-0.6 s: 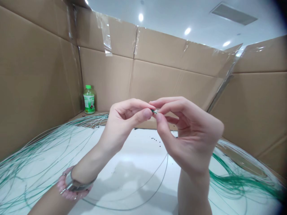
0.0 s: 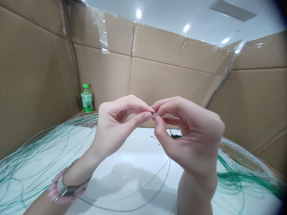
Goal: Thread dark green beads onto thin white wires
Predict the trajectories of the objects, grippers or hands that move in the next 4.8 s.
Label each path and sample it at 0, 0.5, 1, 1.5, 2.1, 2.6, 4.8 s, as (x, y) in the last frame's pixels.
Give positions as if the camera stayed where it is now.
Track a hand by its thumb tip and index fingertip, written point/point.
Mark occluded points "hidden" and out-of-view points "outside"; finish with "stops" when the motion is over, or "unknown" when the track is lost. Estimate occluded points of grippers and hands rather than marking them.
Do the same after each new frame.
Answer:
white and green wire pair with beads: (170, 161) (164, 153) (163, 151) (158, 149) (161, 152) (164, 153) hidden
dark green bead: (153, 113) (151, 111) (147, 108) (147, 109) (148, 109) (150, 110) hidden
left hand: (153, 114)/(155, 114) (152, 113)/(153, 112) (146, 107)/(150, 109) (147, 110)/(150, 110) (147, 110)/(149, 110) (147, 113)/(151, 111) (152, 133)/(151, 131)
right hand: (159, 120)/(156, 124) (156, 117)/(153, 119) (155, 117)/(154, 113) (158, 116)/(154, 114) (158, 114)/(152, 118) (160, 112)/(153, 119) unknown

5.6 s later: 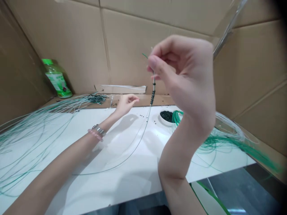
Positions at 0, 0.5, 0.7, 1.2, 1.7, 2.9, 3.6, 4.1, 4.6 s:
white and green wire pair with beads: (148, 119) hidden hidden hidden hidden hidden hidden hidden (101, 138)

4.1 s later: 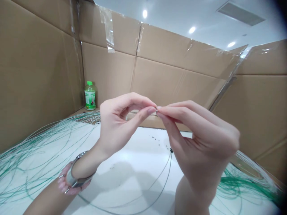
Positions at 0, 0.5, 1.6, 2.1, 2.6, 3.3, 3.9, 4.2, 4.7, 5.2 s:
white and green wire pair with beads: (171, 158) (167, 156) (196, 152) (208, 148) (187, 150) (172, 160) (169, 157) (169, 157) (169, 155) (168, 155)
dark green bead: (157, 109) (155, 109) (198, 118) (209, 116) hidden hidden hidden hidden hidden hidden
right hand: (166, 114)/(157, 116) (159, 113)/(158, 115) (192, 100)/(197, 109) (204, 96)/(212, 109) (180, 102)/(181, 102) (160, 118)/(161, 117) (157, 118)/(159, 114) stops

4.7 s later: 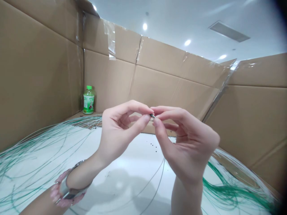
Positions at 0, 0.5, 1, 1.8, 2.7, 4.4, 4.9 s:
white and green wire pair with beads: (164, 161) (163, 161) (161, 155) (160, 162) (154, 158) (173, 151) (195, 157)
dark green bead: (151, 115) (151, 115) (152, 114) (151, 115) (150, 114) hidden (198, 135)
left hand: (149, 116)/(155, 115) (150, 117)/(156, 114) (152, 116)/(157, 113) (151, 115)/(152, 114) (149, 116)/(151, 114) (174, 108)/(172, 107) unknown
right hand: (154, 126)/(154, 123) (154, 125)/(154, 122) (156, 121)/(155, 121) (155, 118)/(156, 117) (158, 120)/(153, 120) (177, 107)/(181, 116) (231, 111)/(193, 123)

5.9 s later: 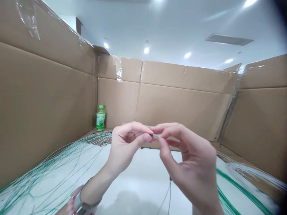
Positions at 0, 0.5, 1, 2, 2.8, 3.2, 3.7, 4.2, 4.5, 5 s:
white and green wire pair with beads: (170, 184) (164, 184) (164, 182) (165, 185) (166, 183) (166, 183) (160, 172) (153, 163) (152, 164) (153, 166)
dark green bead: (152, 136) (150, 138) (151, 137) (151, 139) (152, 139) (153, 138) (152, 133) (146, 126) (149, 128) (149, 128)
left hand: (153, 136)/(154, 135) (151, 137)/(153, 137) (151, 136)/(154, 136) (153, 140)/(152, 138) (154, 140)/(153, 138) (154, 140)/(154, 138) (152, 134)/(155, 132) (147, 126)/(149, 125) (149, 127)/(150, 128) (149, 128)/(149, 128)
right hand: (159, 145)/(159, 144) (155, 149)/(154, 150) (157, 144)/(154, 146) (157, 145)/(156, 150) (158, 143)/(155, 147) (155, 142)/(155, 147) (156, 136)/(153, 138) (156, 131)/(154, 134) (155, 131)/(153, 136) (154, 130)/(152, 134)

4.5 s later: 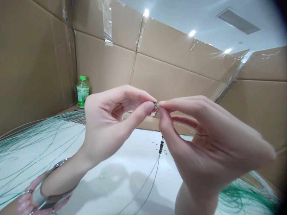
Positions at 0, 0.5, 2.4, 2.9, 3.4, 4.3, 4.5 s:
white and green wire pair with beads: (159, 159) (159, 160) (206, 166) (212, 157) (201, 160) hidden hidden
dark green bead: (155, 104) (155, 105) hidden (216, 123) (208, 124) hidden hidden
left hand: (156, 103)/(158, 104) (154, 106)/(155, 105) (171, 123)/(166, 126) unknown
right hand: (165, 109)/(163, 117) (163, 109)/(159, 114) (200, 112)/(198, 118) (213, 106)/(212, 113) (204, 108)/(203, 113) unknown

